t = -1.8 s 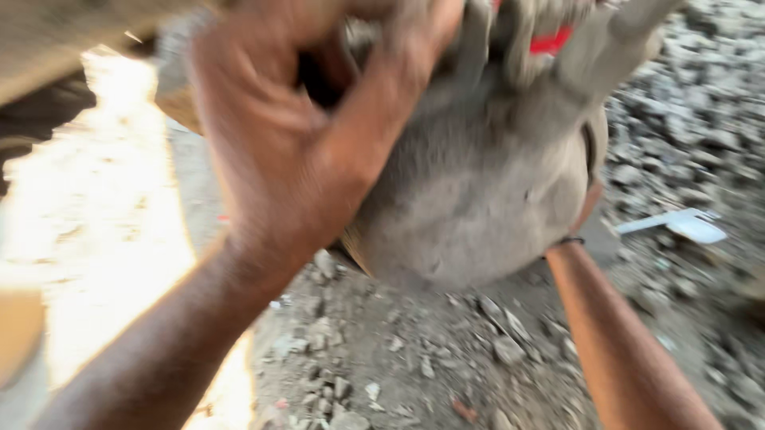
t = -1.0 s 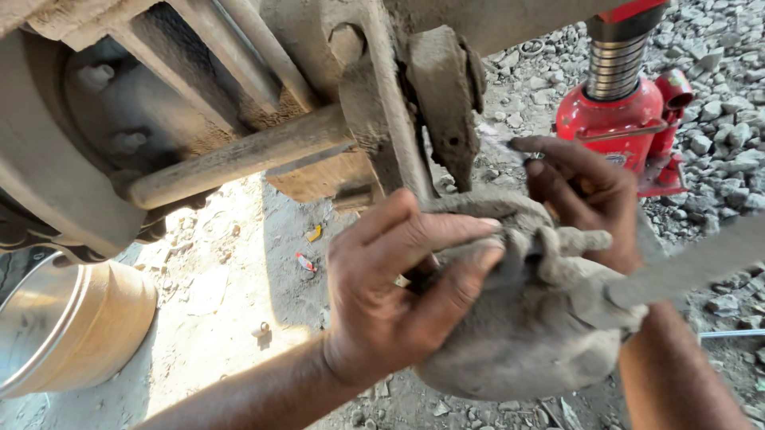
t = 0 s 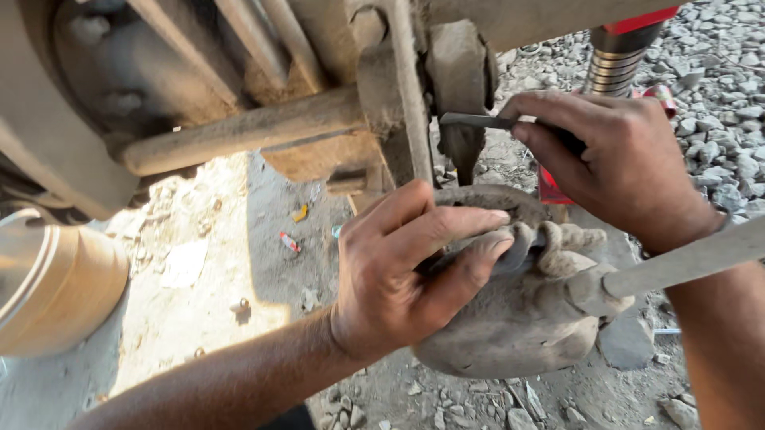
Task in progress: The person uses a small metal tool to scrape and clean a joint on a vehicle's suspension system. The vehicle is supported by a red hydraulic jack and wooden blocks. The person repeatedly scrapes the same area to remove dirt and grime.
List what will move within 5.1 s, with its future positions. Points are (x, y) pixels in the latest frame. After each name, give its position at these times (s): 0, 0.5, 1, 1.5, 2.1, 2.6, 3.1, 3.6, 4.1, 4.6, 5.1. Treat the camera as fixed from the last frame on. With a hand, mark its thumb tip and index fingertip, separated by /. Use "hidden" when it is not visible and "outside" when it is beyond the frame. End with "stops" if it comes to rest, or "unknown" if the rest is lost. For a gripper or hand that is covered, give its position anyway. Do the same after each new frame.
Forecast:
small flat metal scraper with dark handle: (504, 123) (515, 128) (571, 105) (555, 135) (508, 106) (485, 118) (425, 142) (391, 97) (427, 98) (466, 98) (483, 67)
left hand: (499, 242)/(489, 221) (527, 264)/(514, 233) (554, 312)/(531, 267) (560, 337)/(582, 307) (494, 285)/(521, 245) (408, 161)/(398, 188) (363, 41)/(350, 5) (325, 61)/outside (339, 58)/(372, 4) (376, 58)/(412, 1) (388, 62)/(422, 2)
right hand: (515, 128)/(515, 102) (525, 138)/(533, 128) (583, 113)/(575, 103) (561, 147)/(555, 129) (537, 122)/(540, 109) (510, 154)/(500, 131) (445, 171)/(439, 137) (456, 166)/(464, 154) (446, 155)/(451, 119) (477, 136)/(476, 85) (508, 97)/(494, 66)

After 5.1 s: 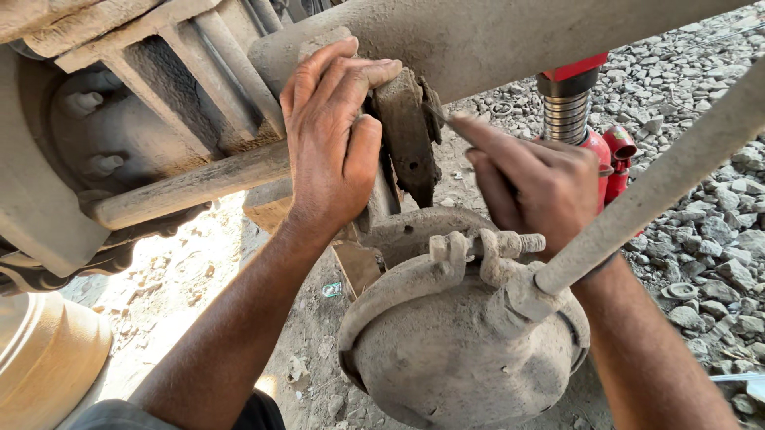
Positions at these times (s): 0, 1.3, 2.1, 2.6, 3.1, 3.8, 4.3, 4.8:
small flat metal scraper with dark handle: (452, 123) (447, 109) (464, 120) (475, 130) (493, 145) (487, 155) (492, 174) (523, 173)
left hand: (363, 123)/(390, 72) (347, 115)/(380, 69) (355, 115)/(383, 71) (362, 115)/(393, 70) (370, 113)/(398, 68) (400, 111)/(418, 71) (419, 107)/(437, 59) (426, 101)/(441, 53)
right hand: (479, 147)/(461, 121) (459, 128)/(447, 101) (475, 134)/(458, 111) (485, 133)/(471, 116) (503, 145)/(492, 136) (500, 157)/(499, 147) (508, 170)/(505, 158) (534, 175)/(529, 168)

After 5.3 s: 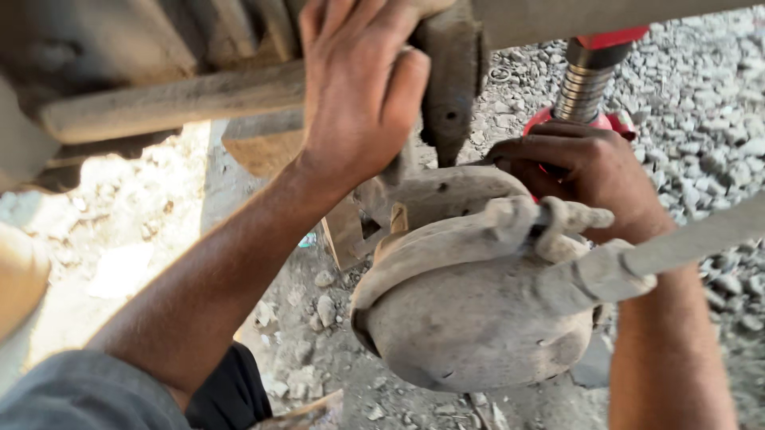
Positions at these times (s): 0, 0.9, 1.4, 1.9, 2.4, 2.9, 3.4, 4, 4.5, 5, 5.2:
small flat metal scraper with dark handle: (488, 162) (450, 138) (422, 116) (430, 116) (431, 113) (487, 117) (483, 83) (481, 86) (457, 46) (474, 56) (464, 87)
left hand: (412, 47)/outside (323, 38)/outside (304, 40)/outside (311, 44)/outside (317, 46)/(354, 2) (351, 50)/(388, 5) (371, 61)/(399, 17) (369, 64)/(406, 34) (367, 47)/(379, 25) (373, 43)/(398, 24) (373, 43)/(399, 30)
right hand: (511, 169)/(499, 155) (473, 154)/(462, 141) (443, 143)/(428, 118) (453, 150)/(439, 115) (442, 138)/(440, 114) (509, 131)/(498, 116) (508, 100)/(492, 85) (497, 106)/(485, 89) (474, 64)/(464, 50) (465, 65)/(456, 41) (463, 93)/(457, 72)

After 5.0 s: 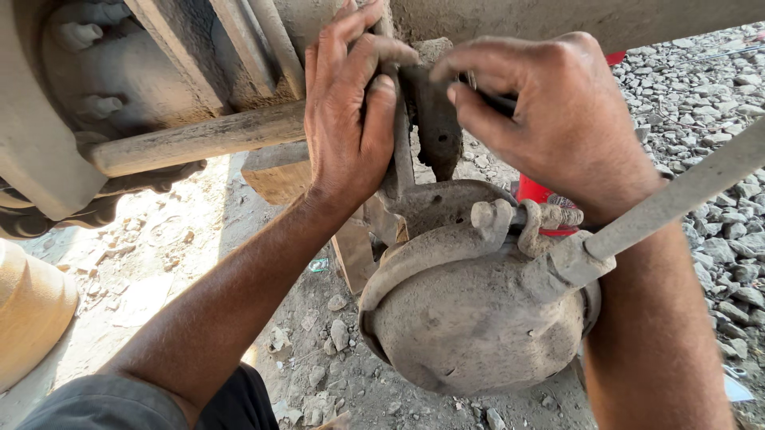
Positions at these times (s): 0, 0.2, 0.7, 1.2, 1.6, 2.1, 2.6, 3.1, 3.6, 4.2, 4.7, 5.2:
small flat metal scraper with dark handle: (469, 86) (461, 114) (460, 110) (455, 127) (446, 105) (452, 144) (452, 108) (445, 88) (446, 111) (475, 101) (447, 102) (452, 114)
left hand: (377, 80)/(398, 63) (377, 80)/(399, 67) (377, 84)/(398, 68) (366, 81)/(385, 51) (363, 84)/(382, 57) (373, 84)/(391, 72) (363, 83)/(379, 52) (358, 80)/(372, 47) stops
right hand: (460, 94)/(451, 74) (461, 120)/(454, 101) (458, 108)/(453, 93) (454, 134)/(446, 123) (451, 114)/(446, 103) (452, 149)/(442, 137) (464, 110)/(457, 102) (460, 97)/(455, 92) (450, 113)/(442, 100) (471, 104)/(463, 96) (449, 100)/(441, 92) (453, 109)/(447, 100)

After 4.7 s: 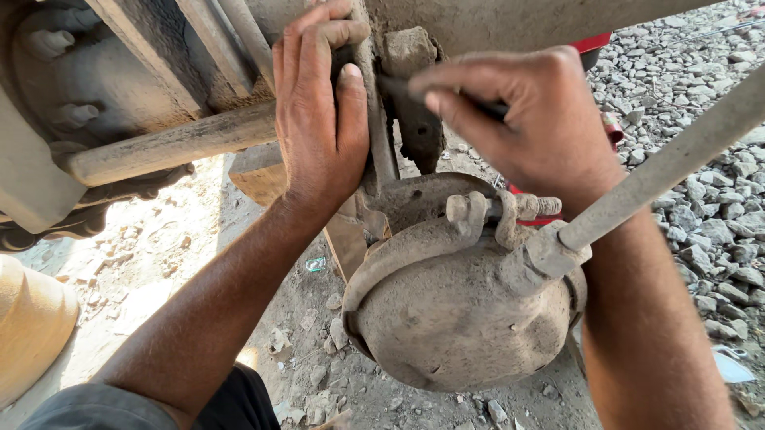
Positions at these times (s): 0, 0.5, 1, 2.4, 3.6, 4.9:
small flat metal scraper with dark handle: (433, 93) (439, 105) (442, 106) (518, 119) (496, 115) (501, 137)
left hand: (346, 72)/(355, 42) (345, 71)/(354, 41) (346, 70)/(356, 40) (369, 70)/(376, 43) (400, 73)/(407, 50) (413, 77)/(412, 31)
right hand: (435, 91)/(427, 83) (440, 100)/(434, 91) (440, 112)/(433, 101) (532, 130)/(526, 128) (501, 123)/(501, 115) (508, 141)/(508, 132)

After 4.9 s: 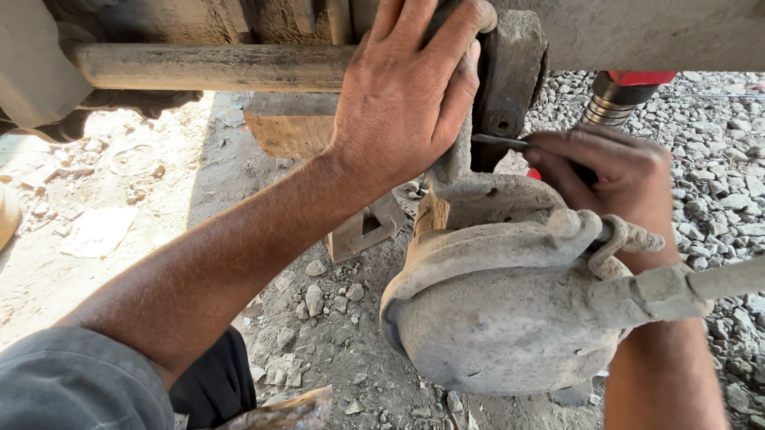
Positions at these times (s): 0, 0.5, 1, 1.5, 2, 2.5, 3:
small flat metal scraper with dark handle: (526, 146) (522, 180) (534, 159) (600, 102) (532, 135) (488, 133) (510, 135)
left hand: (462, 61)/(479, 11) (467, 57)/(478, 18) (463, 58)/(474, 20) (454, 56)/(465, 26) (414, 45)/(424, 35) (387, 43)/(406, 29) (383, 44)/(403, 30)
right hand: (532, 152)/(533, 142) (512, 205)/(505, 190) (543, 164)/(542, 153) (606, 114)/(611, 108) (540, 151)/(542, 133) (496, 155)/(499, 131) (517, 133)/(509, 118)

